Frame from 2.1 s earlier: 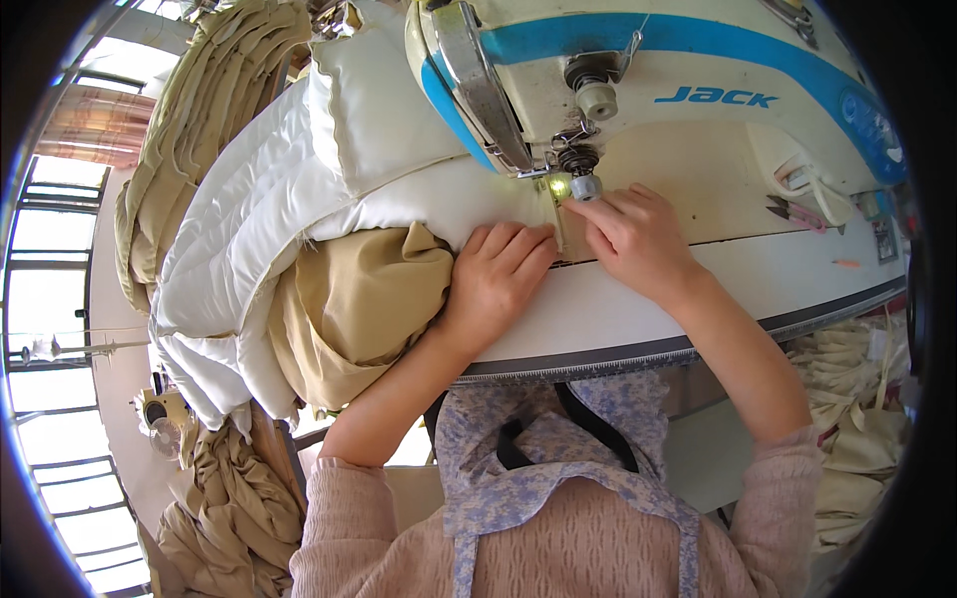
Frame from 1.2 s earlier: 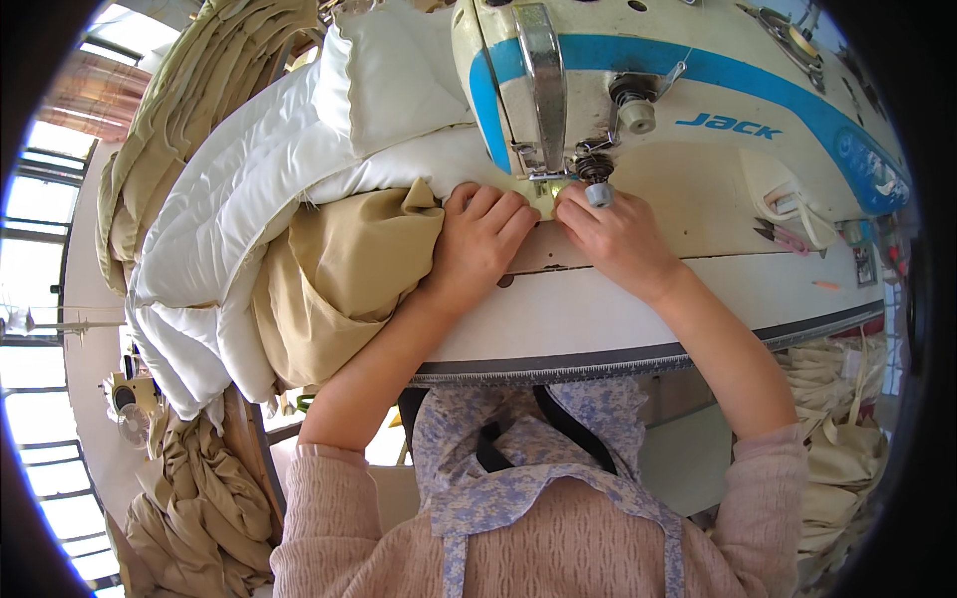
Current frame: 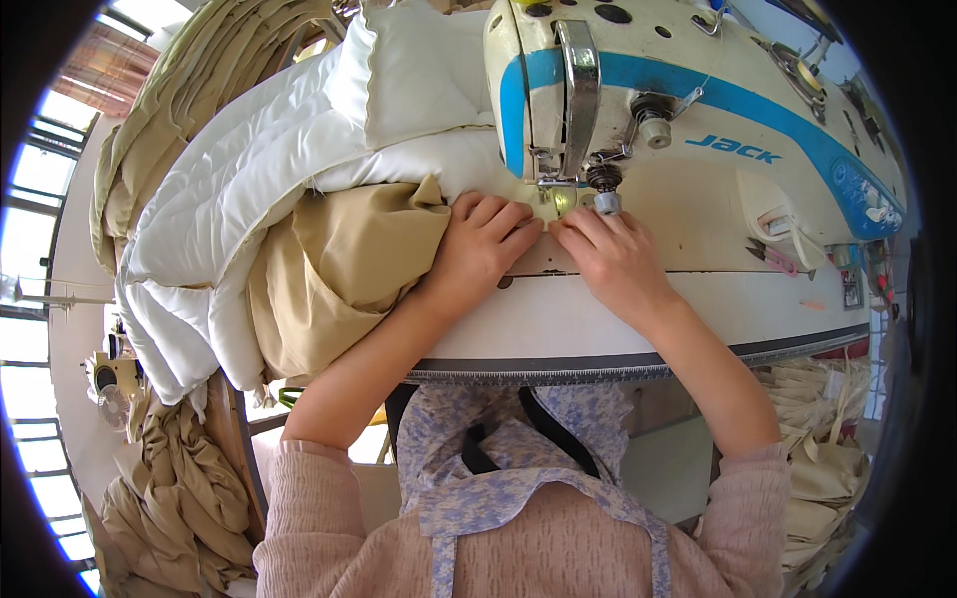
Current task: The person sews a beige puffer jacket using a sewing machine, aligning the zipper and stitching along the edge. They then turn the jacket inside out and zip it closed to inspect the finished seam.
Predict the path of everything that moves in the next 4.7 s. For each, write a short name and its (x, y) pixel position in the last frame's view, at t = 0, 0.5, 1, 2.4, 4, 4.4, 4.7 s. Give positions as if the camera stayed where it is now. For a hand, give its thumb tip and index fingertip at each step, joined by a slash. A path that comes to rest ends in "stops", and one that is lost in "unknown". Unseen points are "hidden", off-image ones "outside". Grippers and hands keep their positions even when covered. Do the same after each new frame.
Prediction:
beige puffer jacket with white padding: (304, 197) (304, 192) (292, 199) (227, 243) (230, 341) (234, 369) (226, 367)
left hand: (517, 244)/(538, 223) (510, 224)/(534, 200) (515, 213)/(535, 189) (113, 355)/(114, 347) (241, 277)/(216, 217) (213, 251)/(230, 232) (106, 401)/(101, 364)
right hand: (576, 245)/(564, 229) (587, 234)/(565, 204) (596, 234)/(573, 206) (450, 182)/(460, 182) (335, 365)/(314, 336) (376, 407)/(412, 399) (275, 331)/(246, 283)

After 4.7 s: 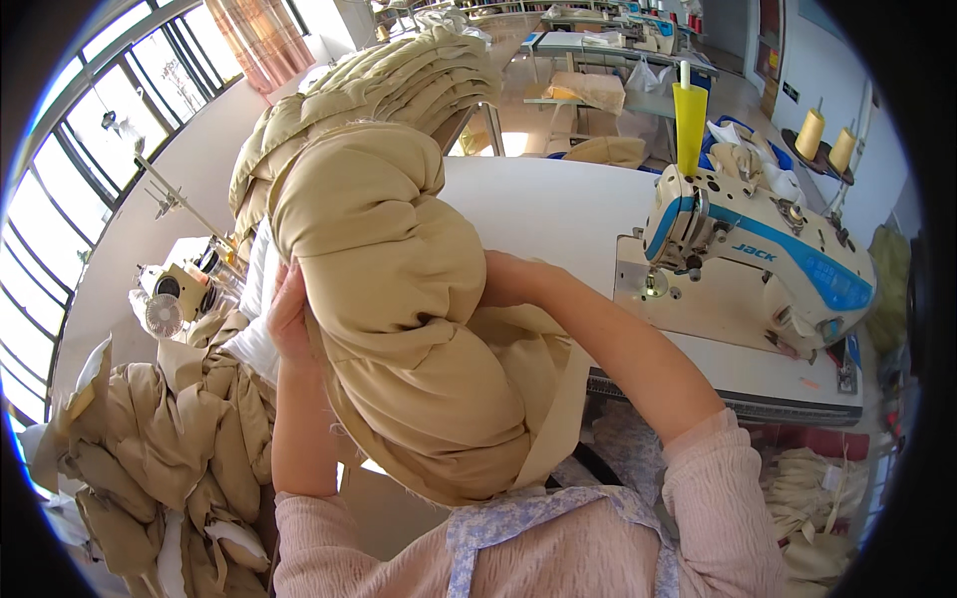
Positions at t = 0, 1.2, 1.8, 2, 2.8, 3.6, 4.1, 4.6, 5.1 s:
beige puffer jacket with white padding: (411, 306) (440, 301) (427, 261) (437, 226) (409, 198) (462, 291) (469, 284) (487, 288) (497, 294)
left hand: (278, 268)/(304, 237) (358, 200)/(361, 207) (251, 55)/(271, 65) (243, 111)/(239, 104) (175, 178)/(174, 151) (386, 278)/(387, 257) (526, 170)/(527, 183) (530, 205)/(530, 211) (555, 232)/(544, 226)
right hand: (449, 305)/(433, 266) (488, 148)/(473, 154) (517, 301)/(519, 252) (628, 53)/(618, 51) outside (524, 175)/(531, 174) (590, 146)/(576, 139) (560, 192)/(571, 193) (567, 218)/(571, 217)

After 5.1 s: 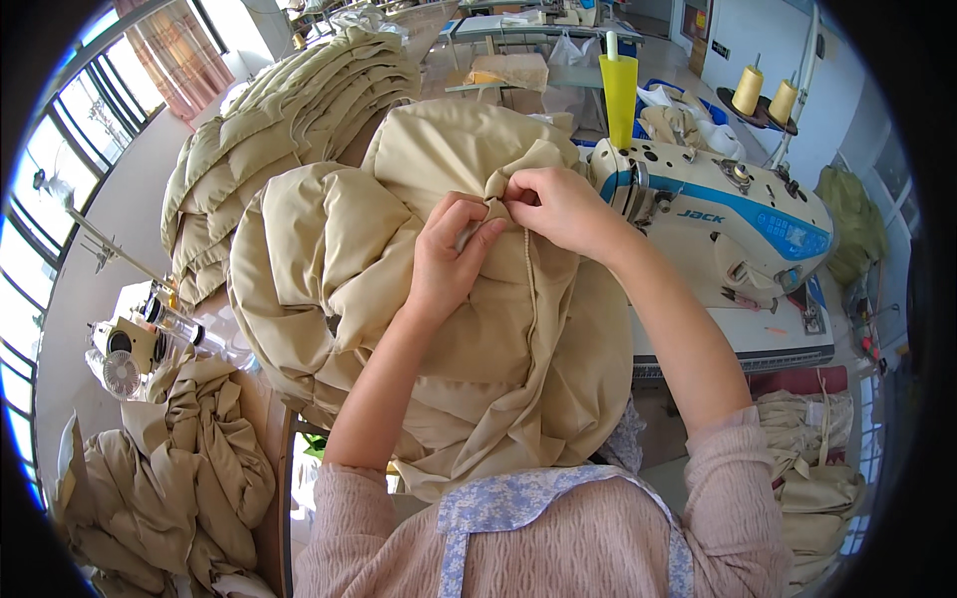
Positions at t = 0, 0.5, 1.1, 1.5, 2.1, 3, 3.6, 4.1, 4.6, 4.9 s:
beige puffer jacket with white padding: (446, 296) (444, 289) (379, 236) (377, 227) (384, 265) (409, 285) (418, 297) (423, 303) (419, 307) (416, 306)
left hand: (498, 224)/(486, 220) (462, 100)/(449, 110) (186, 19)/(187, 40) (219, 76)/(206, 69) (366, 259)/(356, 223) (412, 377)/(453, 336) (479, 415)/(480, 372) (489, 402)/(496, 369) (481, 402)/(487, 368) (468, 390)/(477, 358)
right hand: (509, 208)/(513, 206) (563, 92)/(551, 97) (481, 248)/(489, 241) (429, 137)/(434, 126) (512, 379)/(501, 370) (526, 396)/(525, 387) (536, 367)/(544, 391) (526, 388)/(532, 405) (530, 401)/(523, 391) (544, 386)/(542, 376)

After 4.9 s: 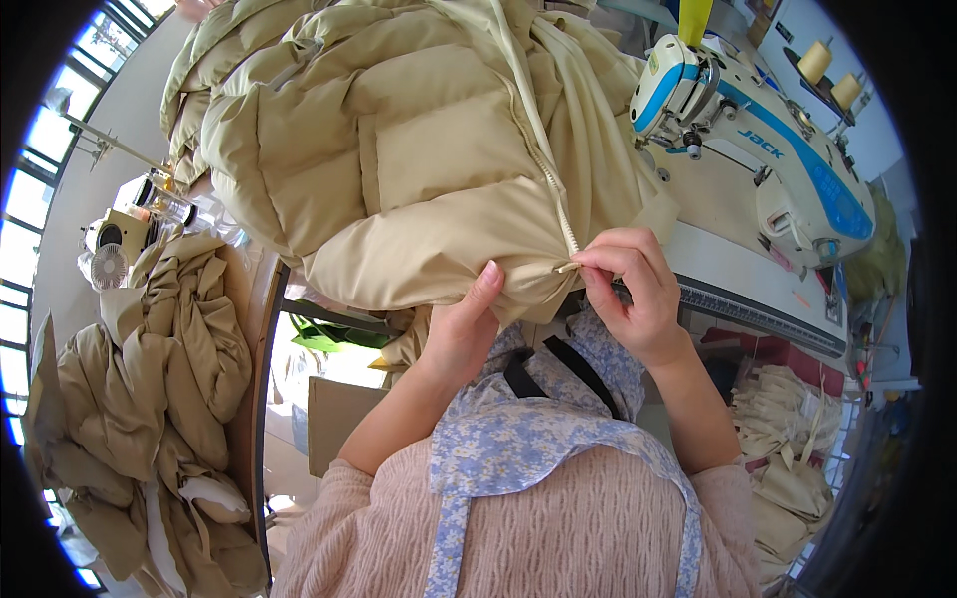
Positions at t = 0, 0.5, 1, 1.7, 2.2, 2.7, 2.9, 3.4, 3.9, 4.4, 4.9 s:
beige puffer jacket with white padding: (437, 161) (433, 160) (445, 146) (440, 112) (391, 69) (420, 180) (439, 189) (369, 191) (370, 202) (367, 191) (390, 194)
left hand: (487, 261)/(500, 231) (488, 251)/(509, 229) (421, 323)/(439, 319) outside unknown
right hand: (578, 271)/(582, 254) (571, 259)/(573, 253) (576, 350)/(577, 332) (531, 345)/(533, 337) (674, 279)/(662, 270) (761, 322)/(747, 320) (741, 235)/(726, 217) outside outside (626, 249)/(637, 239) (748, 246)/(725, 231)

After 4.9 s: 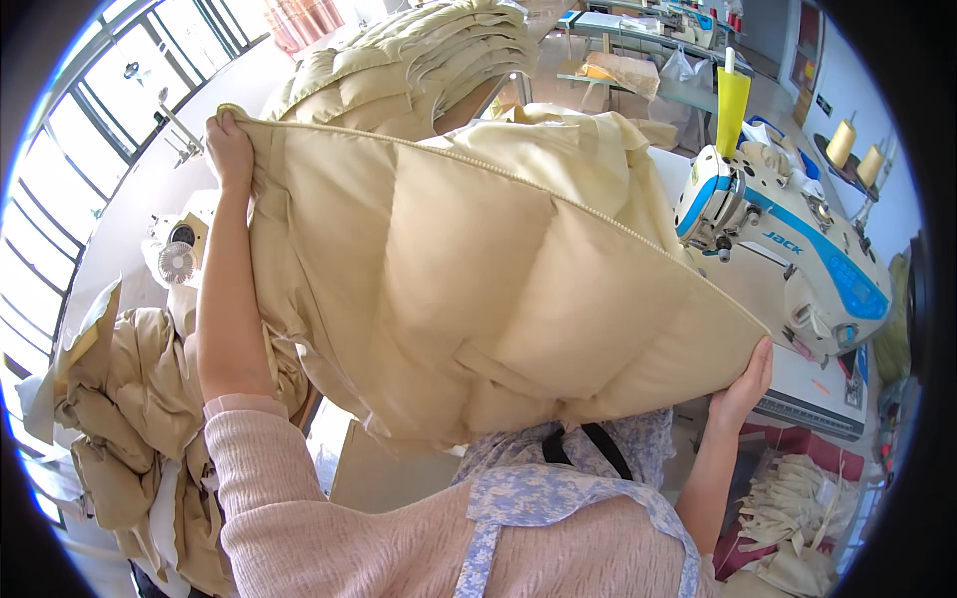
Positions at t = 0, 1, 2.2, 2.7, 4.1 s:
beige puffer jacket with white padding: (478, 277) (540, 295) (570, 285) (587, 288) (563, 277)
left hand: (227, 113)/(226, 120) (397, 165)/(393, 129) (592, 291)/(583, 298) (572, 301)/(560, 303) (562, 301)/(547, 302)
right hand: (768, 340)/(750, 327) (776, 355)/(760, 358) (671, 334)/(671, 341) (676, 347)/(676, 354) (652, 351)/(655, 351)

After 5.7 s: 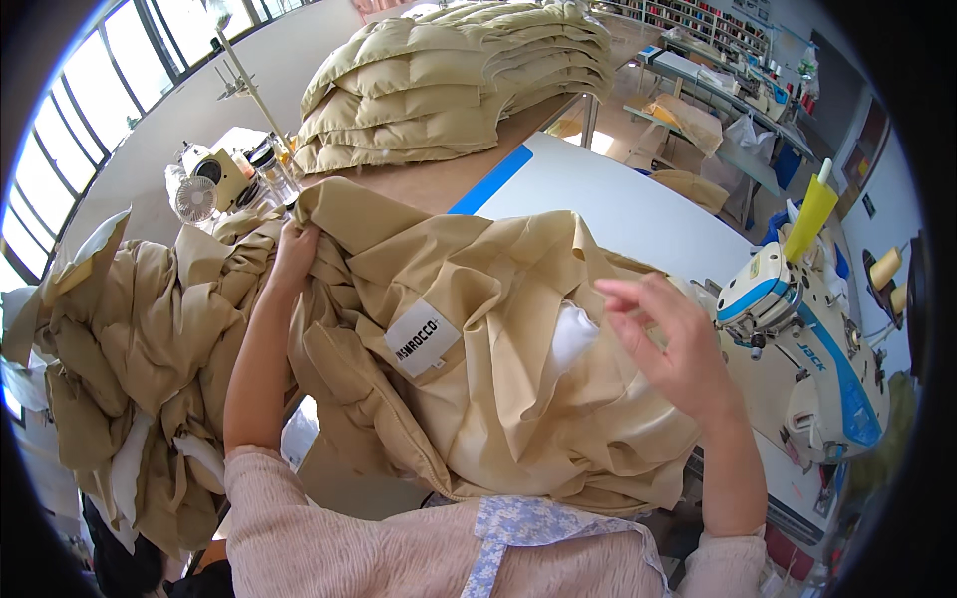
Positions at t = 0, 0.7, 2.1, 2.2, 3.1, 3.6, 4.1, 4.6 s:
beige puffer jacket with white padding: (486, 359) (641, 174) (535, 284) (557, 225) (554, 264) (557, 271) (554, 262) (570, 262)
right hand: (590, 384)/(580, 338) (891, 319)/(896, 297) (654, 150)/(656, 143) (713, 15)/(702, 13) (529, 450)/(529, 432) (600, 303)/(620, 286) (601, 280)/(627, 272) (663, 231)/(680, 221)

